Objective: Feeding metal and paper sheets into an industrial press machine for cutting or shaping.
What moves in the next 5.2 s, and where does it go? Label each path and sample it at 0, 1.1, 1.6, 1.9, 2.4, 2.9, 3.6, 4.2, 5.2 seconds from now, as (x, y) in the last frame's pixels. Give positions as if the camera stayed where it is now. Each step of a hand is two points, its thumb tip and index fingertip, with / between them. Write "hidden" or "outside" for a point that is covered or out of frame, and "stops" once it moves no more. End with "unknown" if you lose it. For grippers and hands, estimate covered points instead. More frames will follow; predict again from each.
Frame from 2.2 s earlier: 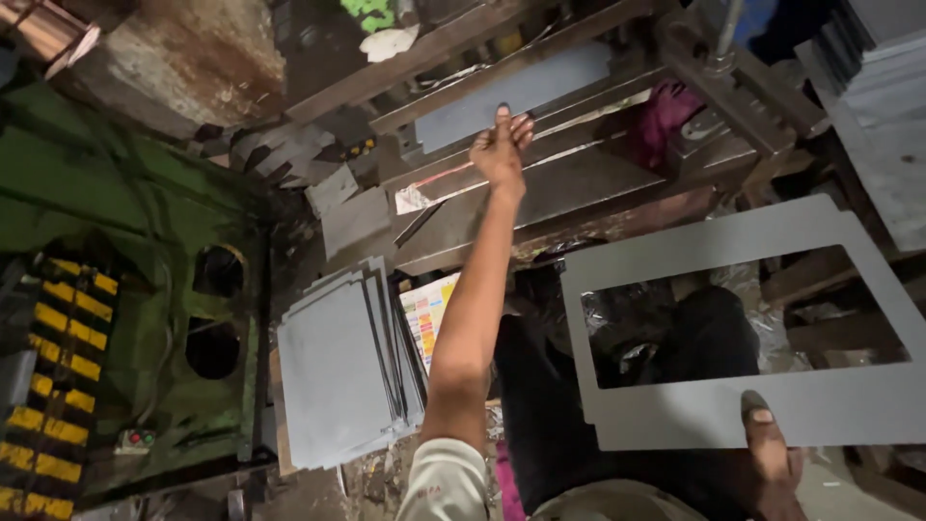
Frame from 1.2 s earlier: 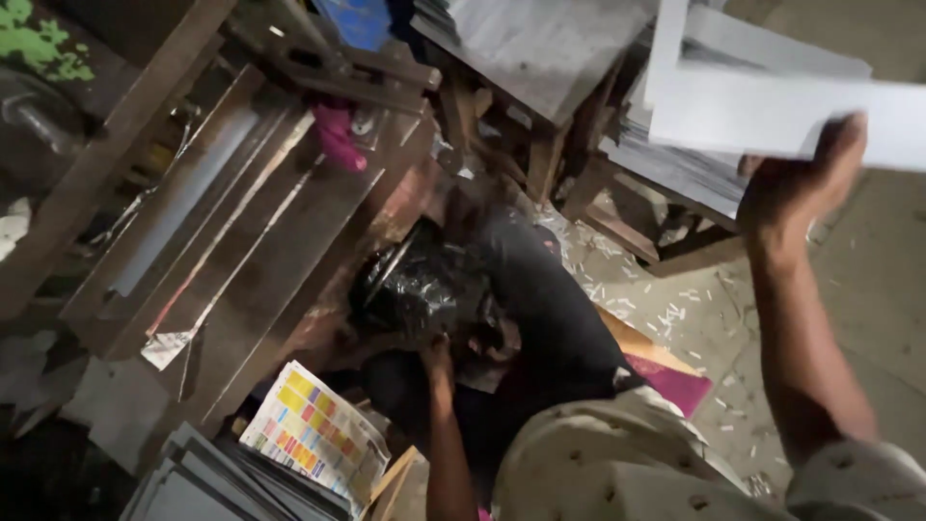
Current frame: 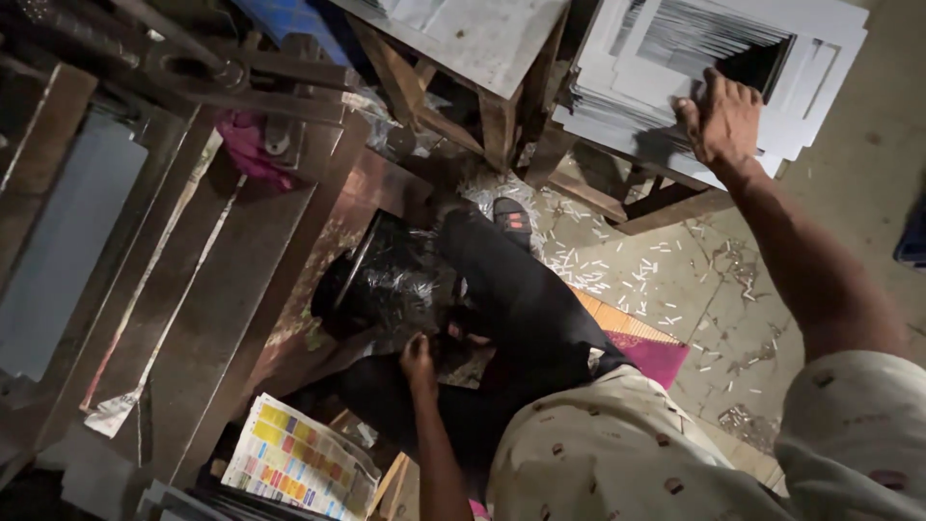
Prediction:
gray metal sheet with notched corners: (61, 246) (61, 246) (61, 246) hidden hidden hidden (84, 180) (384, 202) (432, 206)
gray metal sheet with notched corners: outside outside outside outside outside outside (266, 496) (245, 373) (68, 211)
left hand: (423, 335)/(423, 331) (423, 339)/(426, 333) (426, 325)/(414, 324) (420, 343)/(425, 330) outside outside outside (276, 433)/(286, 415) (92, 229)/(116, 220)

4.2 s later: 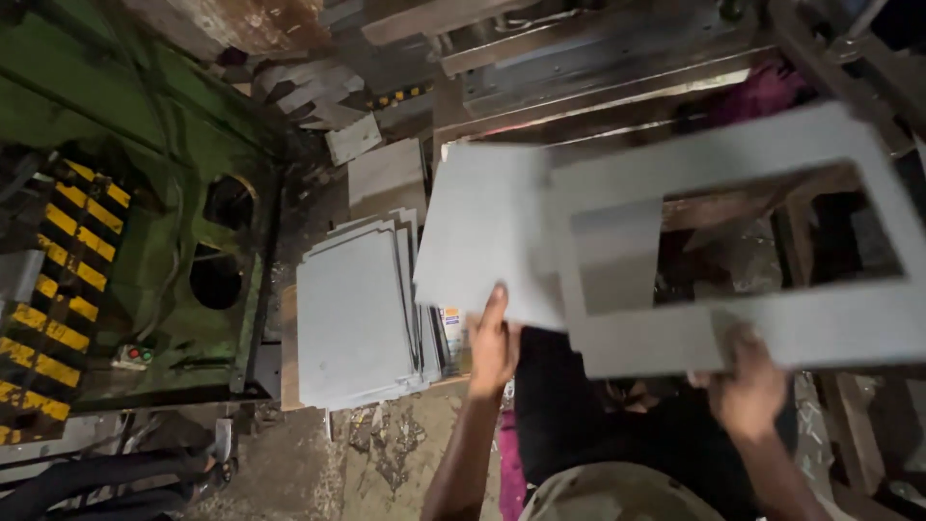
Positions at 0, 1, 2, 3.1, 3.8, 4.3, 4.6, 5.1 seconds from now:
gray metal sheet with notched corners: (738, 243) (803, 293) outside stops
gray metal sheet with notched corners: (524, 239) (551, 44) stops
gray metal sheet with notched corners: (352, 318) (352, 318) (352, 318) (352, 318) (368, 329) (366, 318) (398, 267) (481, 266)
left hand: (504, 291)/(511, 287) (581, 78)/(589, 83) (608, 324)/(612, 320) (626, 326)/(632, 318) (479, 297)/(423, 288) (411, 285)/(404, 274) (376, 320)/(384, 303) (459, 329)/(456, 313)
right hand: (715, 360)/(736, 335) (790, 370)/(757, 370) outside (795, 317)/(814, 301) (724, 353)/(726, 343) (737, 368)/(731, 353) (671, 343)/(671, 328) (710, 194)/(686, 207)

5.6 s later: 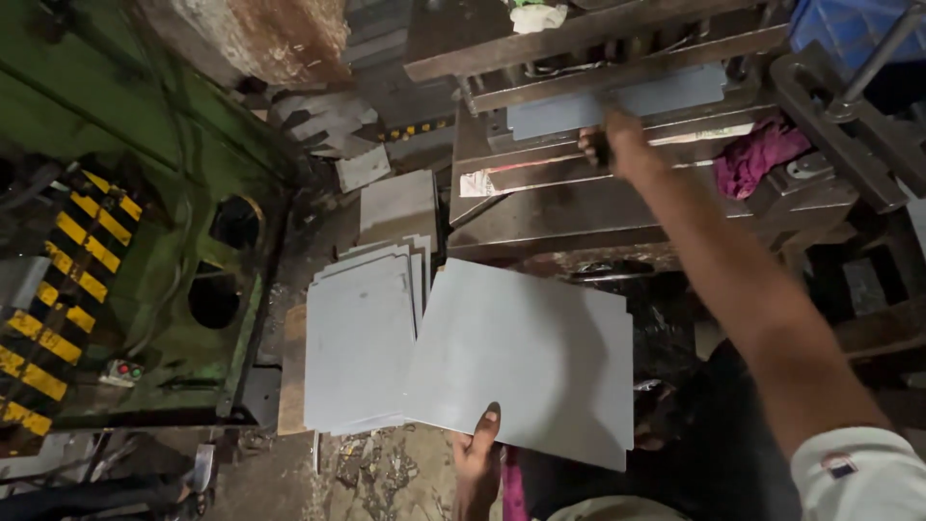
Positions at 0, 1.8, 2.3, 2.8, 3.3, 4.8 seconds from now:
gray metal sheet with notched corners: (615, 98) (824, 367) (875, 392) outside outside outside
gray metal sheet with notched corners: (521, 362) (590, 96) (612, 104) stops
left hand: (492, 414)/(493, 402) (571, 109)/(578, 127) (614, 322)/(621, 327) (610, 362)/(614, 356) (606, 367)/(610, 364) (581, 388)/(584, 379)
right hand: (609, 97)/(584, 136) (812, 507)/(809, 493) (896, 471)/(847, 453) outside outside (668, 384)/(673, 385)

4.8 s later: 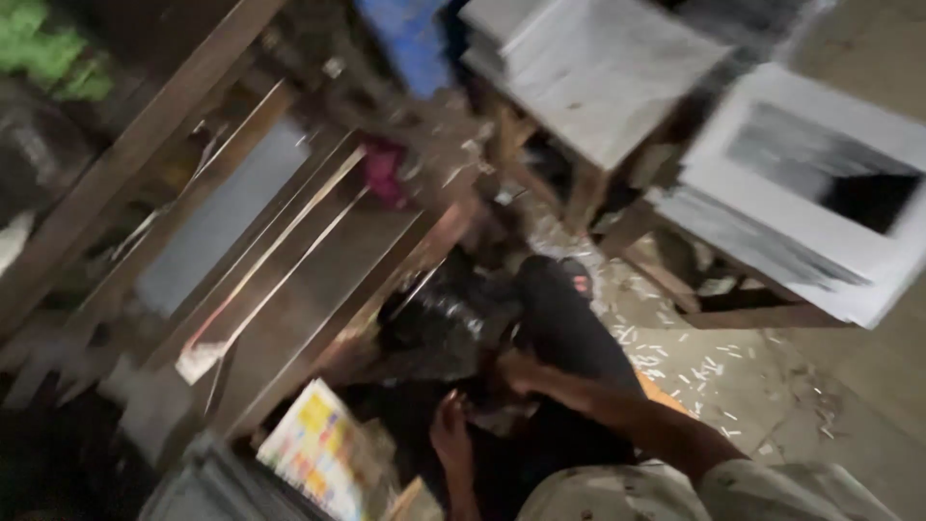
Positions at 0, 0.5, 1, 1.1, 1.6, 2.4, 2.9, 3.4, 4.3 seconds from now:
gray metal sheet with notched corners: (220, 217) (220, 217) (220, 217) (220, 217) (220, 217) (361, 224) (557, 261) (538, 249) (730, 184)
gray metal sheet with notched corners: outside outside outside outside (289, 498) (354, 404) (283, 202) (234, 157) (218, 204)
left hand: (456, 402)/(454, 391) outside outside outside outside (384, 485)/(376, 475) (284, 268)/(303, 284) (216, 192)/(241, 192) (457, 351)/(458, 343)
right hand: (504, 344)/(509, 340) (503, 370)/(501, 361) (503, 369)/(490, 366) (498, 361)/(492, 360) (349, 250)/(356, 257) (460, 268)/(434, 241) (619, 329)/(631, 313) (600, 297)/(598, 293) (743, 246)/(698, 257)

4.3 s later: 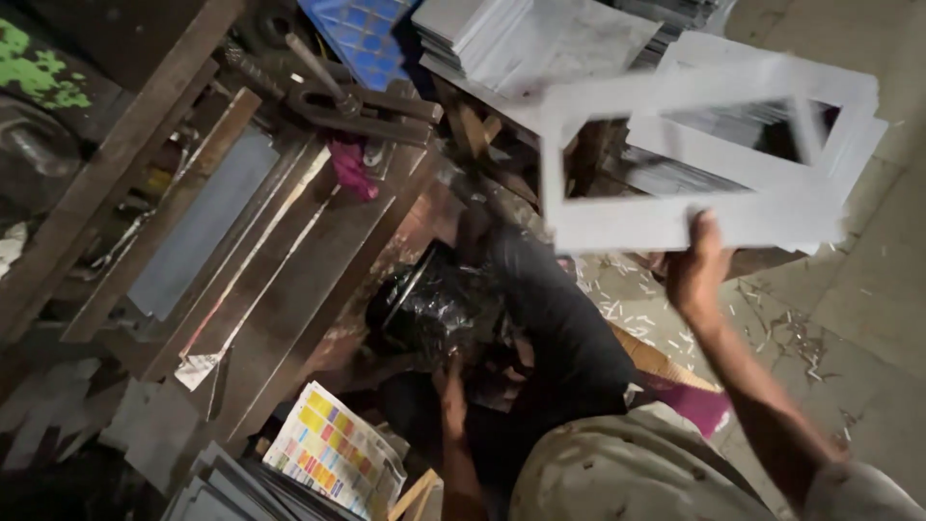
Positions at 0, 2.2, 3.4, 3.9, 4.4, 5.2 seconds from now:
gray metal sheet with notched corners: (687, 152) (748, 92) stops
gray metal sheet with notched corners: (231, 502) (231, 502) (231, 502) (231, 502) (231, 502) outside
left hand: (456, 353)/(457, 345) (449, 358)/(448, 350) (475, 452)/(473, 447) (470, 482)/(461, 477) (412, 498)/(400, 491) outside
right hand: (710, 210)/(671, 227) (826, 156)/(894, 115) (609, 299)/(624, 308) (566, 267)/(572, 272) unknown

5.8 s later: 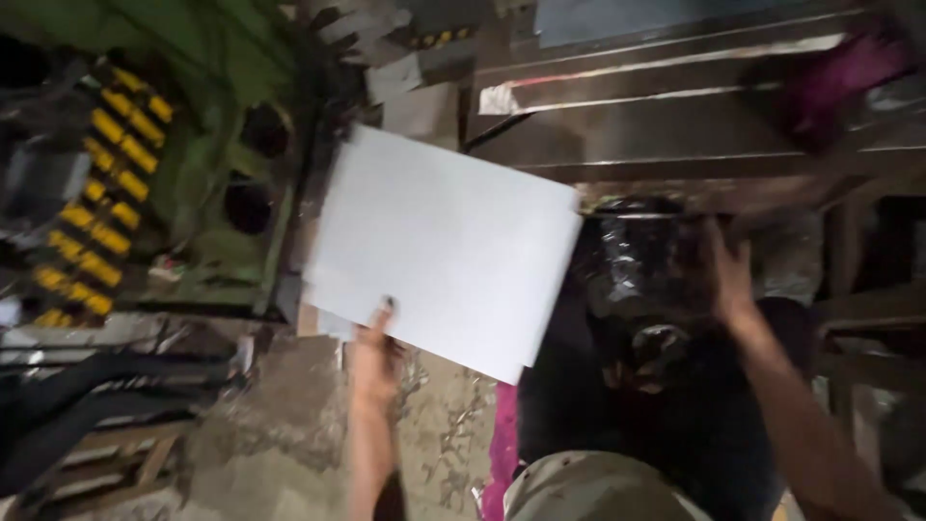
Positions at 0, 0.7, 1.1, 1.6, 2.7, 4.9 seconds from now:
gray metal sheet with notched corners: (666, 17) outside (801, 221) outside outside hidden
gray metal sheet with notched corners: (441, 253) (569, 311) (572, 209) outside outside hidden
bunch of gray metal sheets: hidden (392, 253) (392, 253) (392, 253) (392, 253) (336, 169)
left hand: (389, 300)/(389, 295) (528, 344)/(528, 329) (535, 274)/(544, 281) (626, 41)/(621, 76) (653, 312)/(653, 305) (348, 244)/(348, 248)
right hand: (715, 236)/(699, 224) (686, 22)/(659, 48) (765, 351)/(800, 316) (859, 433)/(879, 422) outside (705, 264)/(689, 249)

